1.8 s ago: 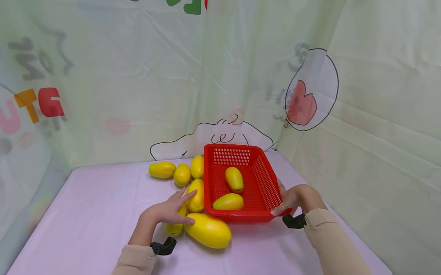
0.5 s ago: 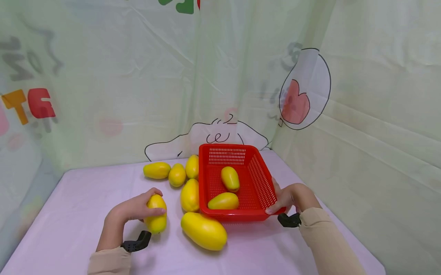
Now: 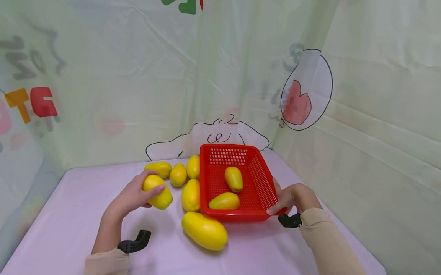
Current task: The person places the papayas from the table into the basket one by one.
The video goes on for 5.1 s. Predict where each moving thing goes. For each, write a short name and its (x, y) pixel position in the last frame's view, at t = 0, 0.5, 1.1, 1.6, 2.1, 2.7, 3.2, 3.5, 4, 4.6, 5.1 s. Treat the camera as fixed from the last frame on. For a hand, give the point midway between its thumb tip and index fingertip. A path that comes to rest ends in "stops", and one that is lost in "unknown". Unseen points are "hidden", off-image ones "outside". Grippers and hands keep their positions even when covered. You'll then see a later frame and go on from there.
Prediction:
yellow papaya: (158, 192) (161, 167) (171, 165) (222, 184) (228, 186) (232, 195) (231, 197) (228, 197) (227, 197) (226, 195) (221, 192)
left hand: (173, 180) (164, 157) (185, 179) (238, 200) (245, 195) (247, 201) (248, 201) (246, 198) (244, 198) (244, 199) (242, 205)

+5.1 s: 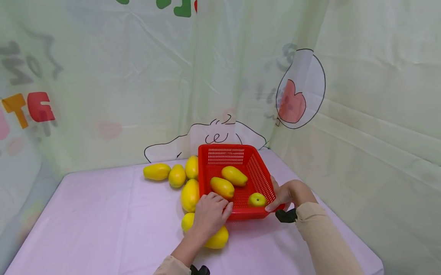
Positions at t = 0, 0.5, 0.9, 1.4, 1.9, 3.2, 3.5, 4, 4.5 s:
large yellow papaya: (207, 232) (207, 232) (207, 232) (188, 238) (178, 237) stops
left hand: (241, 203) (238, 199) (222, 201) (211, 206) (195, 216) (195, 219) (194, 219) (192, 216) (194, 221)

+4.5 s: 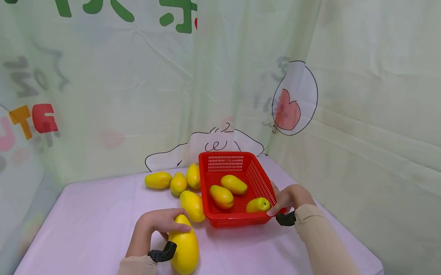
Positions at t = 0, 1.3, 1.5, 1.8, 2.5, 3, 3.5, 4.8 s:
large yellow papaya: (184, 245) (182, 202) (179, 190) (180, 175) (187, 171) (211, 186) (219, 195) (222, 204)
left hand: (200, 226) (195, 193) (193, 182) (191, 170) (201, 180) (226, 196) (233, 200) (237, 207)

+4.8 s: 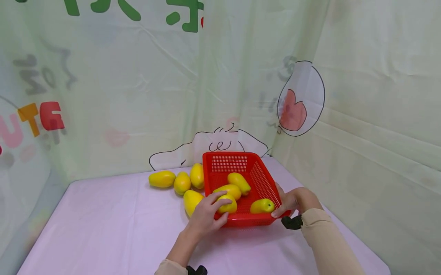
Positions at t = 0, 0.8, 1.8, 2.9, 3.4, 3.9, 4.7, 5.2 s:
left hand: (241, 208) (240, 208) (238, 211) (171, 170) (172, 180) (177, 182) (176, 181) (172, 182)

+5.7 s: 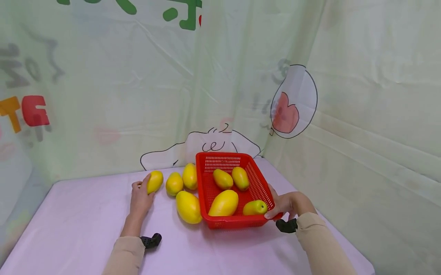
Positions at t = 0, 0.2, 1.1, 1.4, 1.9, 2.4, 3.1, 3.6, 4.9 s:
yellow papaya: (154, 182) (152, 183) (135, 176) (135, 168) (142, 162) (165, 160) (204, 173) (219, 187) (219, 199)
left hand: (162, 183) (160, 183) (140, 166) (137, 156) (141, 149) (164, 150) (212, 167) (231, 181) (238, 198)

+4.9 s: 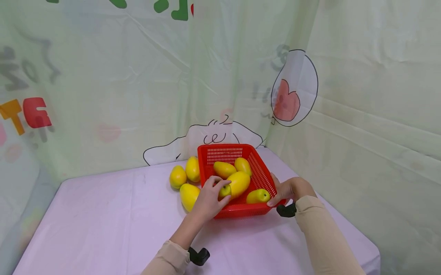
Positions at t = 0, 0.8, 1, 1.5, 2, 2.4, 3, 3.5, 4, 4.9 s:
left hand: (241, 189) (240, 195) (242, 199) (237, 207) (236, 206) (237, 188) (187, 161) (190, 170) (195, 177) (187, 179)

